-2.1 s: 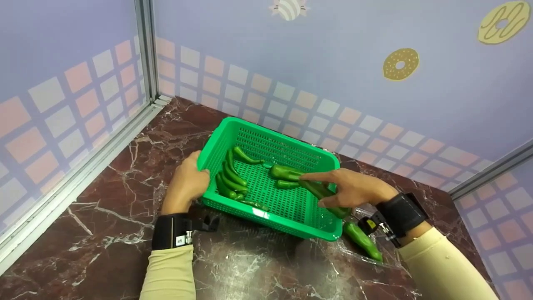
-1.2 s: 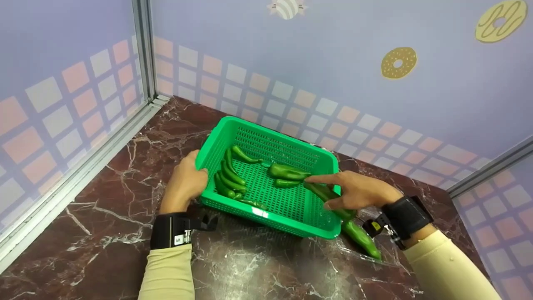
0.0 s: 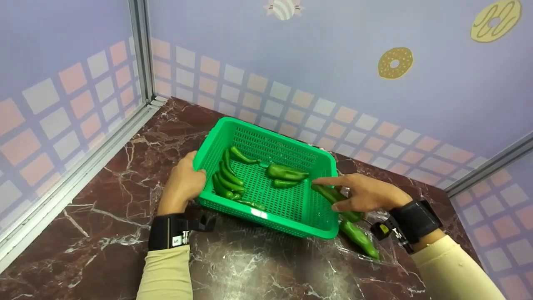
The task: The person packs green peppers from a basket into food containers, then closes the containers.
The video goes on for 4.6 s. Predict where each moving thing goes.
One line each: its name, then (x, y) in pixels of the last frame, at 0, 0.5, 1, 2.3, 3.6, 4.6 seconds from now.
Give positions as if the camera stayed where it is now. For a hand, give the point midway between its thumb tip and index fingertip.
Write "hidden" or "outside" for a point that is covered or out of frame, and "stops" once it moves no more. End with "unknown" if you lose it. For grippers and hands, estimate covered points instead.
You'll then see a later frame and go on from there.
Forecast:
large long green pepper: (337, 201) (342, 203) (349, 206) (366, 214) (358, 232) (356, 238)
right hand: (319, 193) (324, 194) (329, 197) (347, 202) (342, 218) (345, 235)

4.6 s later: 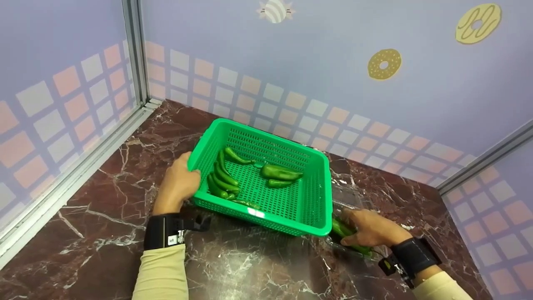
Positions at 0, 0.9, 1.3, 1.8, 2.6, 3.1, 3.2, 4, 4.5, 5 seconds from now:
right hand: (339, 232) (340, 227) (340, 229) (340, 228) (344, 215) (339, 187) (336, 184) (285, 174) (271, 182) (272, 186)

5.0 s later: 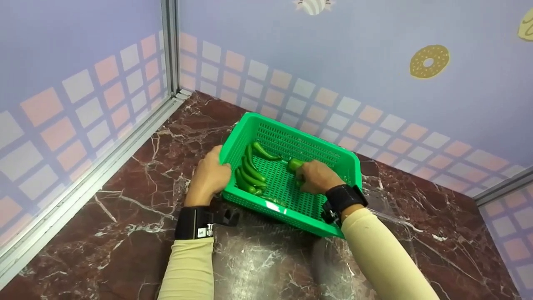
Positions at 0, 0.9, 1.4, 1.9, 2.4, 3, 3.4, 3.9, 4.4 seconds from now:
small slim green pepper: hidden hidden hidden (298, 180) (298, 181) (304, 175) (313, 168) (316, 166) (329, 166)
right hand: (300, 184) (297, 183) (299, 183) (298, 181) (296, 183) (298, 178) (312, 169) (314, 168) (326, 167)

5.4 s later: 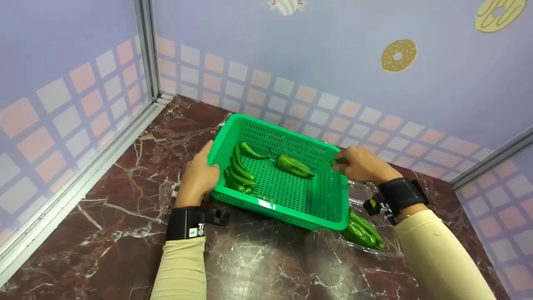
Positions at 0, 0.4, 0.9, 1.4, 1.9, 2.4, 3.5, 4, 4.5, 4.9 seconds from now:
small slim green pepper: (341, 164) (348, 167) (363, 181) (368, 194) (369, 209) (368, 215) (364, 216) stops
right hand: (336, 166) (336, 167) (346, 171) (354, 184) (357, 198) (364, 205) (364, 212) (362, 211) (363, 211) (360, 204)

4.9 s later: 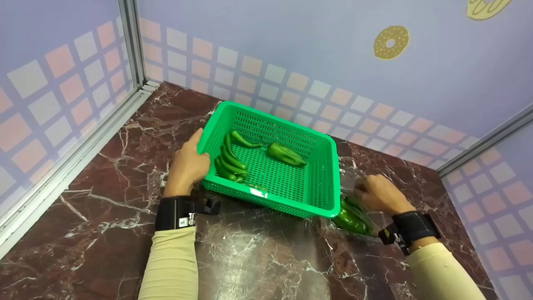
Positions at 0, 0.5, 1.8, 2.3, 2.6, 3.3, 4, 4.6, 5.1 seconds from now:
pair of thin curved green peppers: (232, 164) (232, 164) (232, 164) (230, 165) (231, 165) (238, 166) (258, 163) (273, 168) (286, 164)
right hand: (351, 192) (345, 158) (237, 144) (227, 161) (231, 166) (240, 158) (254, 150) (271, 161) (287, 156)

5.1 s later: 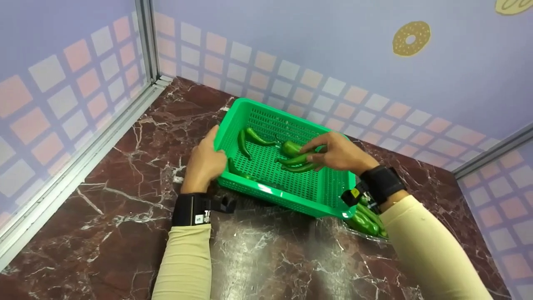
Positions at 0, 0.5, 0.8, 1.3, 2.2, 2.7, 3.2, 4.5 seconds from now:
pair of thin curved green peppers: (299, 163) (327, 158) (353, 162) (386, 180) (399, 221) (384, 217) (383, 219) (384, 222)
right hand: (300, 155) (332, 148) (355, 154) (392, 173) (394, 207) (383, 198) (378, 200) (380, 203)

